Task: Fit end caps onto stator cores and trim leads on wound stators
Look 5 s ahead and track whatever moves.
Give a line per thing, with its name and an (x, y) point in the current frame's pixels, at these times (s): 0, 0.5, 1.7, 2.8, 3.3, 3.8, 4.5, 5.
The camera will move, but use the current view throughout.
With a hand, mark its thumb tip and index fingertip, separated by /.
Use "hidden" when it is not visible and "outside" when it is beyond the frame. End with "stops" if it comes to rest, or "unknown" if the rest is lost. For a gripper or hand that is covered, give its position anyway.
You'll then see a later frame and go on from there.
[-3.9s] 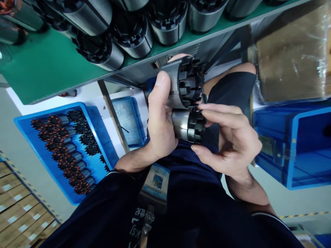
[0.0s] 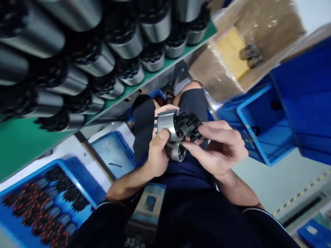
steel stator core: (167, 125) (146, 134) (155, 133) (115, 132) (107, 143) (120, 138) (53, 247) (95, 211)
steel stator core: (176, 151) (155, 159) (161, 162) (145, 150) (138, 157) (141, 159) (83, 239) hidden
black plastic end cap: (156, 125) (135, 134) (144, 134) hidden hidden hidden hidden hidden
black plastic end cap: (185, 125) (158, 134) (165, 130) (117, 129) (110, 140) (122, 135) hidden hidden
black plastic end cap: (198, 131) (168, 137) (193, 128) (159, 148) (162, 149) (150, 156) hidden hidden
left hand: (169, 119)/(167, 104) (137, 137)/(146, 118) (146, 124)/(176, 140) (77, 144)/(144, 118) (47, 170)/(124, 129) (86, 144)/(136, 130) outside/(65, 228) (90, 210)/(94, 204)
right hand: (183, 140)/(198, 128) (164, 150)/(163, 138) (186, 146)/(196, 126) (162, 160)/(155, 148) (161, 162)/(156, 152) (155, 166)/(141, 158) (151, 181)/(138, 176) (160, 183)/(149, 176)

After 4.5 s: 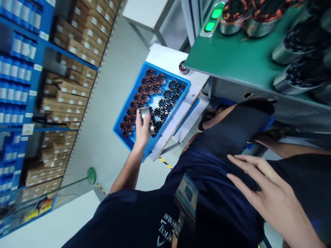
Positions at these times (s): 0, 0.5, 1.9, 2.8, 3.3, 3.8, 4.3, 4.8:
steel stator core: (145, 114) (150, 120) hidden hidden hidden hidden hidden hidden
right hand: (233, 175)/(227, 158) (221, 180)/(216, 163) outside unknown

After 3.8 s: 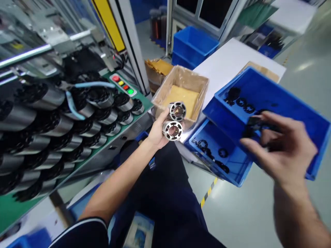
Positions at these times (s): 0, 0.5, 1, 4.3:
steel stator core: (178, 111) (127, 169) (100, 191) (106, 175)
steel stator core: (173, 130) (133, 192) (102, 217) (117, 194)
black plastic end cap: (253, 130) (134, 169) (104, 191) (112, 168)
black plastic end cap: hidden (150, 176) (112, 197) (120, 188)
left hand: (170, 104)/(183, 108) (120, 172)/(133, 154) (87, 199)/(115, 169) (98, 169)/(123, 163)
right hand: (238, 137)/(262, 111) (133, 186)/(133, 159) (109, 206)/(93, 183) (119, 217)/(109, 188)

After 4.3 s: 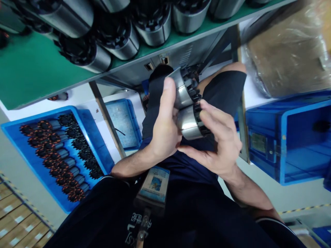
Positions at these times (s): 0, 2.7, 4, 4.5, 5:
steel stator core: (179, 87) (212, 114) hidden (198, 119) hidden
steel stator core: (188, 123) (205, 142) hidden (194, 142) hidden
black plastic end cap: (192, 83) (202, 103) hidden (185, 114) hidden
black plastic end cap: hidden (242, 122) (212, 121) (214, 120) hidden
black plastic end cap: hidden (274, 137) (236, 135) (233, 133) (231, 135)
left hand: (174, 71)/(210, 85) (208, 96)/(221, 102) unknown
right hand: (179, 146)/(203, 112) (210, 144)/(267, 101) (191, 147)/(229, 103) (197, 142)/(226, 100) (206, 144)/(226, 124)

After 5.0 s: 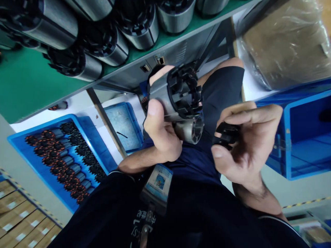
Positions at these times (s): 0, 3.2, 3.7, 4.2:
steel stator core: hidden (89, 202) (123, 180) (122, 184)
black plastic end cap: hidden (95, 194) (122, 179) (121, 183)
black plastic end cap: (227, 136) (108, 196) hidden hidden
right hand: (203, 146)/(221, 124) (156, 141)/(147, 136) (159, 148)/(152, 143) (160, 151)/(154, 144)

